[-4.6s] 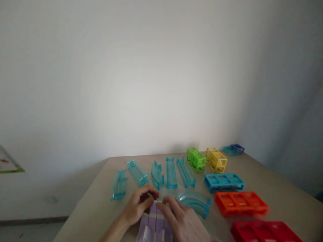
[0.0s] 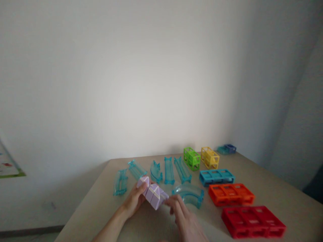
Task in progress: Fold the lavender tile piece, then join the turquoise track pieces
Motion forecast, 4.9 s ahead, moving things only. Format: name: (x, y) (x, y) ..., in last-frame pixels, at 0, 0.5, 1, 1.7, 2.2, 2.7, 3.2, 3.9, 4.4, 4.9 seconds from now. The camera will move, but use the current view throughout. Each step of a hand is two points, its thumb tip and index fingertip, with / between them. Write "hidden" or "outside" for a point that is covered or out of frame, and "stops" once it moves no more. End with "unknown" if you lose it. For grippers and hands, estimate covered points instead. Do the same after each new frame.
lavender folding tile piece: (152, 192) (154, 192) (151, 214) (153, 218) (152, 218) (152, 216) (152, 217) (151, 210) (155, 198) (154, 215)
left hand: (146, 183)/(150, 186) (150, 193)/(152, 180) (160, 198)/(161, 201) (153, 187)/(157, 191) (154, 194)/(158, 193) (153, 190)/(157, 193) (153, 191)/(156, 191) (151, 191)/(152, 194) (152, 190)/(153, 187) (148, 185)/(145, 194)
right hand: (155, 237)/(162, 196) (159, 200)/(157, 198) (158, 200)/(154, 196) (158, 197)/(155, 198) (160, 194)/(155, 197) (161, 194)/(155, 195) (163, 194)/(156, 193) (159, 196)/(157, 190) (163, 188)/(163, 187) (164, 202)/(159, 193)

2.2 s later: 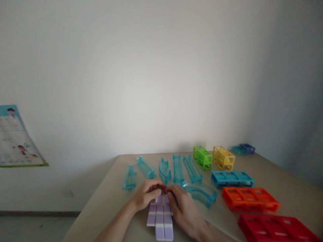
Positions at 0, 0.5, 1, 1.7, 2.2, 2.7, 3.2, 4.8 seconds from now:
lavender folding tile piece: (161, 216) (161, 214) (160, 215) (160, 208) (164, 197) (163, 213) (163, 219) (163, 219)
short turquoise track piece: (130, 177) (130, 177) (130, 177) (130, 177) (130, 177) (130, 177) (130, 177) (138, 170)
left hand: (163, 192)/(167, 191) (162, 188)/(166, 191) (162, 189)/(165, 190) (160, 189)/(160, 192) (161, 188)/(162, 185) (156, 183)/(154, 192) (127, 168)/(125, 168) (143, 170)/(142, 161)
right hand: (169, 193)/(164, 196) (171, 192)/(164, 193) (172, 193)/(165, 192) (168, 194)/(166, 188) (173, 187)/(172, 186) (173, 201)/(168, 192) (166, 161)/(173, 156) unknown

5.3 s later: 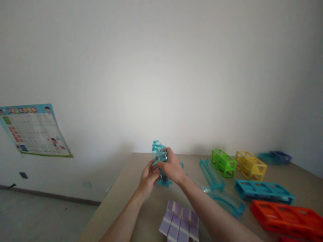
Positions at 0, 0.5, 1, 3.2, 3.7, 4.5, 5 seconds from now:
short turquoise track piece: (160, 173) (138, 162) (142, 164) (142, 164) (145, 165) stops
straight turquoise track piece: (164, 166) (164, 166) (164, 166) (154, 161) (154, 160) (156, 163) (165, 165)
small curved turquoise track piece: (180, 173) (180, 173) (180, 173) (154, 170) (155, 167) (156, 168) (159, 169)
straight turquoise track piece: (160, 156) (179, 164) (178, 171) (176, 181) stops
left hand: (160, 168)/(161, 160) (142, 161)/(140, 159) (147, 170)/(147, 164) (156, 176)/(152, 163) (155, 171)/(148, 156) (155, 170)/(151, 163) (147, 174)/(152, 165)
right hand: (160, 163)/(162, 152) (177, 159)/(180, 152) (178, 167)/(179, 155) (153, 162)/(156, 162) (153, 161)/(155, 162) (155, 159)/(158, 161) (189, 162)/(191, 159)

